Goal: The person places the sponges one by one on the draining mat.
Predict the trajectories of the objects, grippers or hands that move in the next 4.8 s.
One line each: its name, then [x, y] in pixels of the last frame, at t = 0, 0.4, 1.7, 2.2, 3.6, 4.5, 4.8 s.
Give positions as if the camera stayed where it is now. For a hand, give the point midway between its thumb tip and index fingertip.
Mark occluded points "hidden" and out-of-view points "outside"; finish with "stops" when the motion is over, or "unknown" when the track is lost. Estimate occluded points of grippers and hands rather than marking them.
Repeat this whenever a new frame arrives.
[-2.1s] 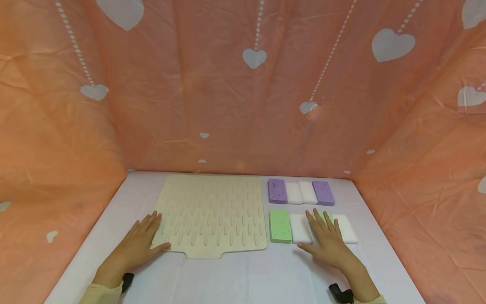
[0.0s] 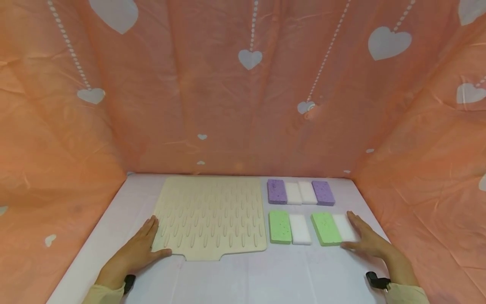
white sponge: [344, 228] [344, 228] [344, 220] [321, 216] [264, 208] [237, 203] [229, 201]
right hand: [342, 230] [339, 228] [341, 222] [319, 218] [263, 208] [236, 204] [228, 201]

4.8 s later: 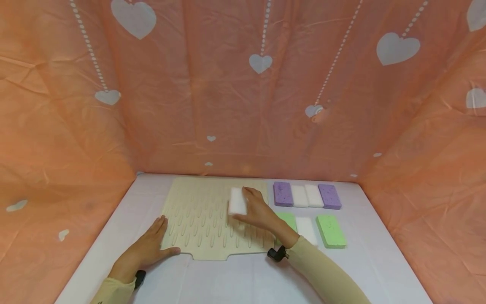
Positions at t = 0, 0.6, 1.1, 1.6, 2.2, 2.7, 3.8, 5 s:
white sponge: [237, 202] [225, 198] [213, 196] [207, 193] [204, 188] [201, 186] [191, 187] [190, 190]
right hand: [236, 202] [222, 198] [210, 198] [204, 194] [200, 191] [194, 191] [187, 191] [207, 186]

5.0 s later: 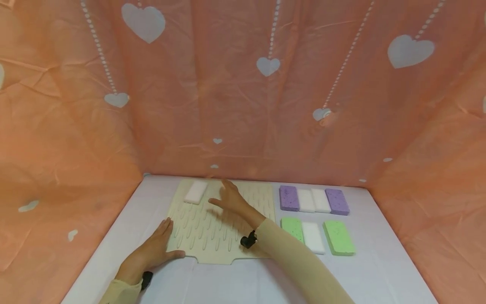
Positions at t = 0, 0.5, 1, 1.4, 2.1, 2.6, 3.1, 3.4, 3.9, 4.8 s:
right hand: [213, 188] [230, 193] [246, 200] [260, 207] [289, 223] [310, 227] [324, 230] [329, 232] [333, 238] [334, 240]

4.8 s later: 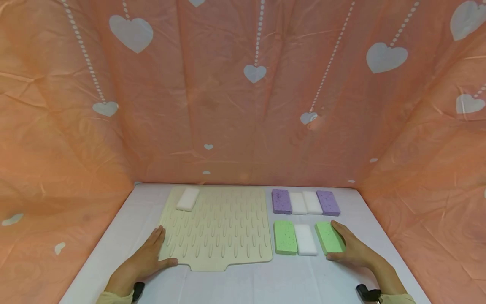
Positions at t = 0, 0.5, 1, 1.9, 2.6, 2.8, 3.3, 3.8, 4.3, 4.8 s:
green sponge: [330, 238] [328, 232] [314, 225] [286, 217] [265, 213] [256, 211] [240, 206] [228, 202] [221, 200] [213, 199]
right hand: [326, 240] [324, 234] [312, 226] [284, 218] [262, 214] [254, 212] [237, 208] [226, 202] [219, 201] [211, 200]

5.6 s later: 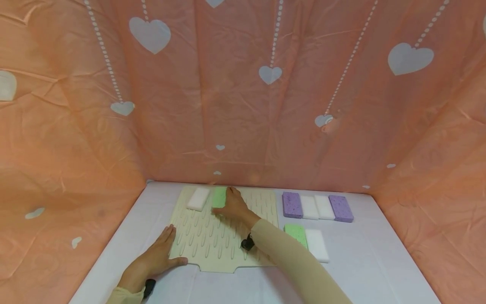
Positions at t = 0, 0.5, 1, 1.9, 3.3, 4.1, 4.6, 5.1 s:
right hand: [217, 198] [214, 198] [216, 197] [229, 205] [285, 214] [317, 214] [330, 211] [338, 207]

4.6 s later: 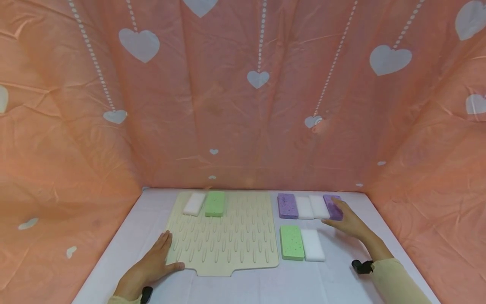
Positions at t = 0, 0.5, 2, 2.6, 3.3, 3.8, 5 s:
purple sponge: [333, 207] [333, 207] [335, 206] [332, 200] [314, 200] [301, 201] [273, 201]
right hand: [324, 211] [331, 206] [333, 209] [330, 203] [311, 202] [300, 202] [272, 203]

